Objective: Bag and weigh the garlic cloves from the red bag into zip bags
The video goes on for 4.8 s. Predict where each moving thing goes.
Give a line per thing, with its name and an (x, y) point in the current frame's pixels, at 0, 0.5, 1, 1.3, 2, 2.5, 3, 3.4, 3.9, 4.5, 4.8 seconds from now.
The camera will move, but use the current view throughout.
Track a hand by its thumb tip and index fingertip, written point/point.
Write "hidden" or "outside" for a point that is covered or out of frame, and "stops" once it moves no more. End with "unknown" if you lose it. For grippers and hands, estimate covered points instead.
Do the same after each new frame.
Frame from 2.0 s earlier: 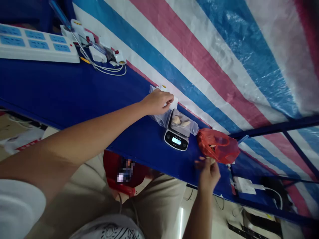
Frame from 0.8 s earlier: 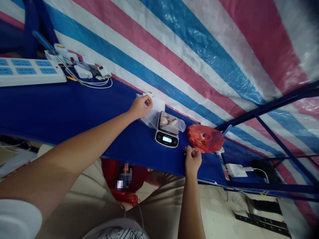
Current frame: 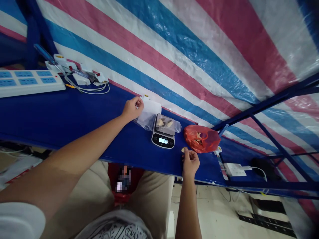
garlic clove: (184, 150) (184, 150) (184, 151) (185, 152) (187, 152) (193, 144) (187, 123) (183, 128) (178, 128) (173, 127) (173, 127)
left hand: (142, 106)/(142, 105) (142, 105)/(142, 105) (143, 106)/(143, 106) (143, 107)/(144, 106) (144, 107)/(144, 107) (145, 109)/(145, 108) (144, 107)/(145, 105) (149, 109)/(149, 108) (153, 112)/(152, 113) (147, 101)/(134, 105) (148, 103)/(137, 108)
right hand: (186, 148)/(187, 153) (185, 147)/(185, 151) (185, 149)/(186, 149) (185, 150)/(186, 150) (186, 151)/(184, 150) (190, 141)/(192, 146) (188, 121)/(186, 127) (185, 126)/(185, 134) (185, 122)/(182, 129) (189, 120)/(191, 131) (192, 120)/(193, 131)

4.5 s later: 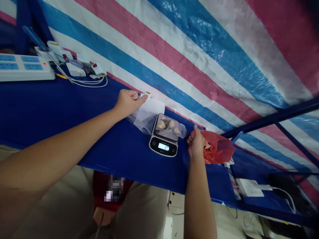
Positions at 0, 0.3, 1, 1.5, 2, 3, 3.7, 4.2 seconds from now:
clear zip bag with garlic: (170, 127) (170, 127) (170, 127) (171, 126) (163, 110) (108, 71) stops
clear zip bag: hidden hidden hidden hidden hidden (144, 117) (190, 171) (177, 172)
left hand: (147, 97)/(130, 101) (147, 100)/(134, 105) (147, 102)/(146, 89) (176, 117)/(190, 111) (161, 89)/(159, 90) (146, 117)/(143, 111) (188, 154)/(185, 150) (178, 159)/(177, 154)
right hand: (197, 124)/(198, 137) (200, 124)/(201, 138) (195, 124)/(193, 133) (189, 124)/(194, 124) (197, 119)/(204, 119) (188, 122)/(188, 122) (206, 122)/(191, 122) (215, 147)/(210, 143)

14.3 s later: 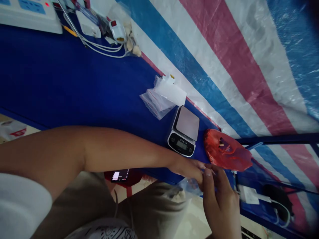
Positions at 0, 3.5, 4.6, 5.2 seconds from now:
clear zip bag: hidden (185, 186) (247, 146) (190, 130)
garlic clove with dark skin: hidden hidden (288, 175) (206, 163)

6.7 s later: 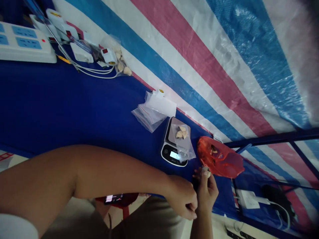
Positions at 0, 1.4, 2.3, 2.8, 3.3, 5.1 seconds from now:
clear zip bag: (183, 139) (183, 139) (183, 139) (183, 139) (183, 139) (183, 171)
garlic clove with dark skin: (206, 173) (207, 182) (203, 178) (205, 175) (207, 179) hidden
left hand: (193, 222)/(184, 210) (204, 193)/(205, 188) (204, 191)/(204, 191) (203, 238)/(192, 228) (197, 189)/(205, 183) (212, 181)/(227, 165)
right hand: (204, 170)/(200, 169) (209, 180)/(209, 180) (205, 176)/(204, 176) (204, 171)/(204, 177) (201, 173)/(202, 172) (214, 181)/(211, 173)

